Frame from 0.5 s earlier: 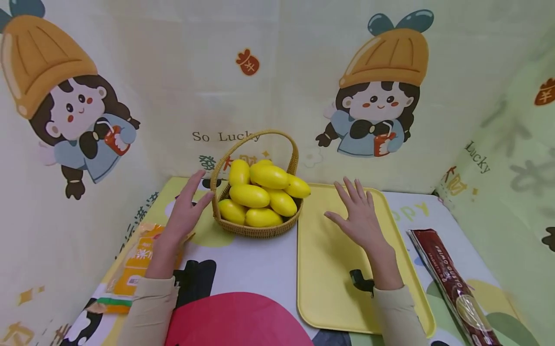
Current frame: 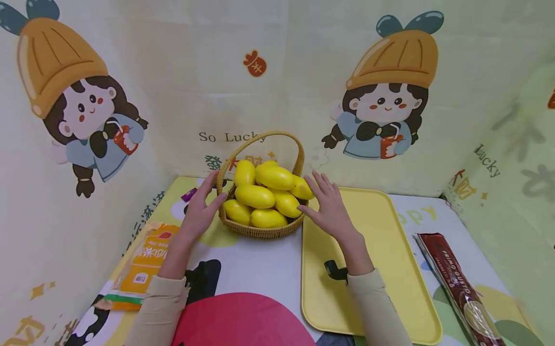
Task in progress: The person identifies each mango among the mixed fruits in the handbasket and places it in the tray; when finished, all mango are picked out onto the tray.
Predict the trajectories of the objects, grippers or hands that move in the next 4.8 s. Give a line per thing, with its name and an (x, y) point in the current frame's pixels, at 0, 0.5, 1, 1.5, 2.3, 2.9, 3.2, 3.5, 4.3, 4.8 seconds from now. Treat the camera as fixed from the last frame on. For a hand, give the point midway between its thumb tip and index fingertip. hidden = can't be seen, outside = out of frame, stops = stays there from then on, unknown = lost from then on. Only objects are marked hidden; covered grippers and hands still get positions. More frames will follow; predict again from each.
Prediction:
yellow mango: (275, 178) (275, 178) (271, 177) (274, 178) (313, 179) (331, 189) (328, 197) (326, 199) (317, 200) (316, 200)
right hand: (302, 193) (278, 181) (270, 178) (275, 180) (314, 182) (334, 190) (330, 198) (327, 201) (317, 200) (315, 200)

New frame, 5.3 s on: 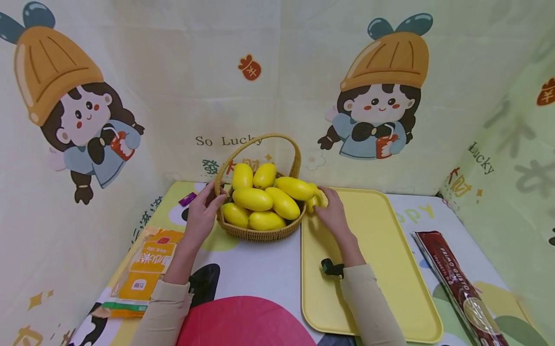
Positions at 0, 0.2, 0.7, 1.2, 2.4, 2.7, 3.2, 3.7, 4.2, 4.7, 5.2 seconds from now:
yellow mango: (296, 188) (296, 188) (296, 188) (295, 188) (298, 189) (298, 189) (301, 187) (322, 182) (338, 189) (336, 197) (332, 199)
right hand: (317, 198) (319, 192) (309, 189) (299, 186) (300, 190) (300, 189) (305, 188) (326, 185) (339, 192) (338, 199) (334, 203)

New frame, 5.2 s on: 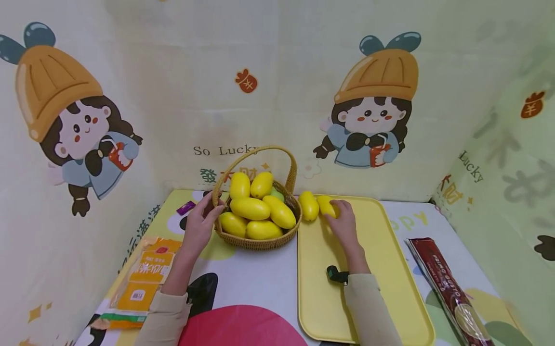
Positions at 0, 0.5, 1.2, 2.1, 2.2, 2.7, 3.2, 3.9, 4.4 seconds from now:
yellow mango: (279, 211) (279, 211) (279, 211) (279, 211) (279, 211) (279, 211) (279, 211) (281, 209) (290, 204)
right hand: (330, 210) (331, 209) (329, 207) (318, 201) (314, 202) (294, 206) (280, 214) (282, 212) (293, 208)

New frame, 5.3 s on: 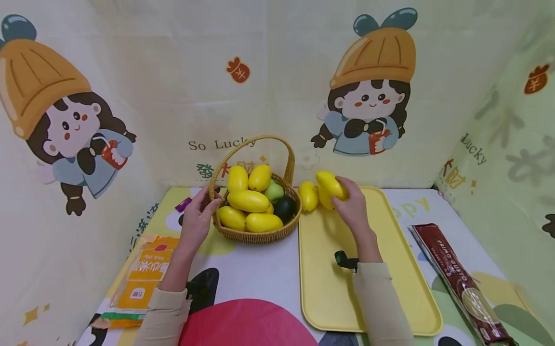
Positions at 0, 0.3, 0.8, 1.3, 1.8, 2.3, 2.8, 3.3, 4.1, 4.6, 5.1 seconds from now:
yellow mango: (330, 185) (341, 188) (349, 194) stops
right hand: (335, 188) (347, 190) (356, 197) (354, 196) (352, 193) (328, 192) (296, 196) (272, 198) (250, 201) (252, 201) (260, 202)

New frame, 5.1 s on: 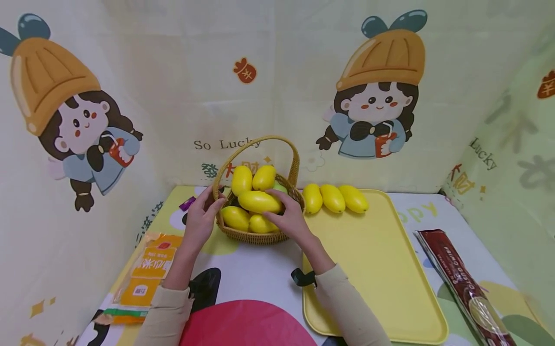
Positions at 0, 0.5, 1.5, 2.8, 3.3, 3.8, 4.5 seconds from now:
yellow mango: (259, 202) (266, 204) (309, 196) (378, 192) (376, 201) stops
right hand: (263, 203) (270, 206) (314, 199) (386, 195) (386, 202) (384, 202) (380, 196)

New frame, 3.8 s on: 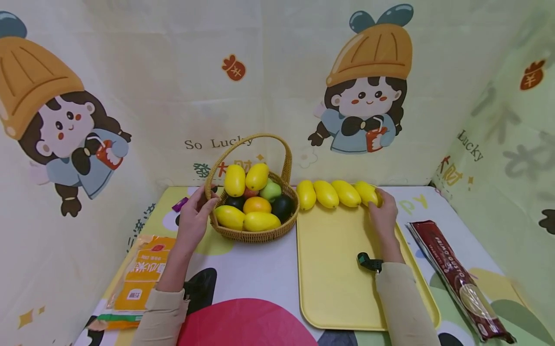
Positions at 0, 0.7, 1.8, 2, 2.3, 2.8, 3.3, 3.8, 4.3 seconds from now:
yellow mango: (261, 221) (261, 221) (261, 221) (261, 221) (261, 221) (259, 220) (259, 220) (262, 218) (269, 213)
right hand: (377, 196) (372, 190) (288, 200) (279, 203) (266, 207) (251, 216) (248, 221) (255, 218) (265, 210)

